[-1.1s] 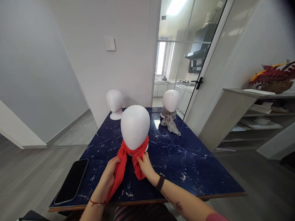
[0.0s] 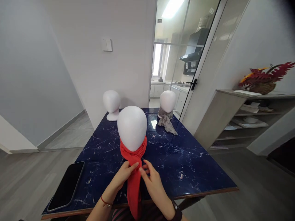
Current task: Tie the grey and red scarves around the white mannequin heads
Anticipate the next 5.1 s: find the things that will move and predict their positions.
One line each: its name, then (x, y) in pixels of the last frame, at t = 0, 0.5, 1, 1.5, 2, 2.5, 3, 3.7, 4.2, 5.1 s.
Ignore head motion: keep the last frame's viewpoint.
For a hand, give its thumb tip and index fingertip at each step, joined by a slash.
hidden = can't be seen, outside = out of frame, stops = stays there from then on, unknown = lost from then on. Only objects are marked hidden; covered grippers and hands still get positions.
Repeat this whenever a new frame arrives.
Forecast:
coral red scarf: (134, 163) (136, 162) (136, 158) (139, 158) (138, 157) (138, 158) (135, 157) (136, 161) (139, 159) (139, 160)
left hand: (140, 162)/(141, 165) (133, 167)/(130, 160) (135, 165)/(139, 159) (137, 155)/(140, 159) (140, 154)/(142, 155) (140, 158)/(139, 154) (137, 160)/(131, 153) (138, 159)/(137, 164) (132, 161)/(131, 163) (136, 157)/(135, 160)
right hand: (141, 172)/(142, 161) (148, 166)/(145, 165) (137, 154)/(137, 154) (145, 146)/(141, 145) (145, 147)/(147, 144) (143, 157)/(143, 156) (156, 137)/(156, 139) (143, 173)/(141, 178) (160, 163)/(153, 157) (144, 155)/(144, 155)

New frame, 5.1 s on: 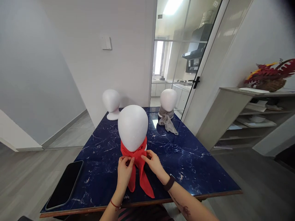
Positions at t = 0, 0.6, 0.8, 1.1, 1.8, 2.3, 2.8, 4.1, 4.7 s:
white mannequin head: (133, 128) (133, 128) (131, 128) (136, 122) (195, 116) (183, 111) stops
coral red scarf: (137, 160) (140, 159) (140, 157) (146, 154) (193, 144) (183, 136) (182, 138) stops
left hand: (134, 157)/(134, 160) (118, 148)/(117, 145) (121, 143)/(122, 141) (129, 140)/(132, 138) (169, 148)/(169, 142) (167, 146)/(169, 144) (168, 146)/(170, 145) (114, 125)/(109, 123) (118, 113)/(110, 110)
right hand: (142, 156)/(143, 155) (153, 140)/(152, 137) (145, 139)/(144, 137) (154, 135)/(148, 133) (200, 134)/(199, 133) (187, 127)/(187, 126) (191, 126)/(188, 128) (137, 125)/(137, 117) (139, 124)/(138, 123)

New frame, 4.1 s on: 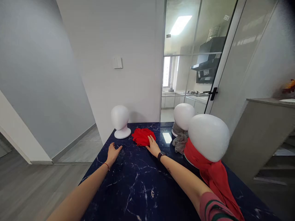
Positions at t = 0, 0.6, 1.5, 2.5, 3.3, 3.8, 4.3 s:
white mannequin head: (120, 118) (120, 118) (131, 136) (143, 161) stops
bright red sheer scarf: (143, 136) (144, 137) (159, 147) (182, 179) (186, 182) (197, 207) (207, 212)
left hand: (121, 146)/(116, 143) (126, 130)/(118, 127) (145, 153)/(136, 148) (151, 173)/(134, 161) (141, 190)/(132, 183) (172, 192)/(175, 186) (128, 204)/(133, 200)
right hand: (148, 146)/(148, 136) (150, 144)/(148, 143) (166, 150)/(163, 147) (195, 179)/(187, 167) (197, 175)/(189, 167) (209, 139)/(195, 137) unknown

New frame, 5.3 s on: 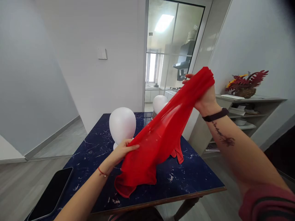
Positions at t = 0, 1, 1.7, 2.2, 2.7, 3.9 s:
bright red sheer scarf: (159, 136) (130, 163) (131, 164) (138, 165) (141, 164) (129, 171)
left hand: (140, 147)/(140, 149) (109, 161)/(125, 146) (109, 148)/(110, 153) unknown
right hand: (199, 74)/(186, 78) (151, 121)/(145, 121) (151, 135)/(156, 133) (176, 109)/(176, 113) unknown

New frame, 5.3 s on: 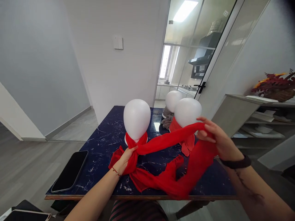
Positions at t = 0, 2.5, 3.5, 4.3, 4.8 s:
bright red sheer scarf: (154, 147) (141, 144) (136, 150) (140, 152) (126, 146)
left hand: (140, 146)/(140, 143) (133, 145)/(135, 147) unknown
right hand: (204, 123)/(197, 120) (158, 105)/(158, 103) (136, 148)/(132, 144) unknown

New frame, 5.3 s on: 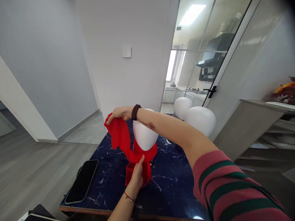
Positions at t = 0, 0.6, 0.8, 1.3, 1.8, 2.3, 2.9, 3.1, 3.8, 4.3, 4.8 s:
bright red sheer scarf: (134, 155) (144, 155) (145, 154) (146, 169) (143, 171) (146, 160) (148, 169) (150, 173) (146, 161) (147, 159) (150, 159)
left hand: (145, 154)/(147, 155) (146, 158)/(146, 157) (145, 160)/(137, 153) (137, 163)/(141, 159) (144, 163)/(148, 167) (148, 165)/(149, 161) (146, 166)/(144, 158) (152, 163)/(150, 158) (148, 159)/(147, 158) (147, 158)/(147, 160) (151, 163)/(149, 157)

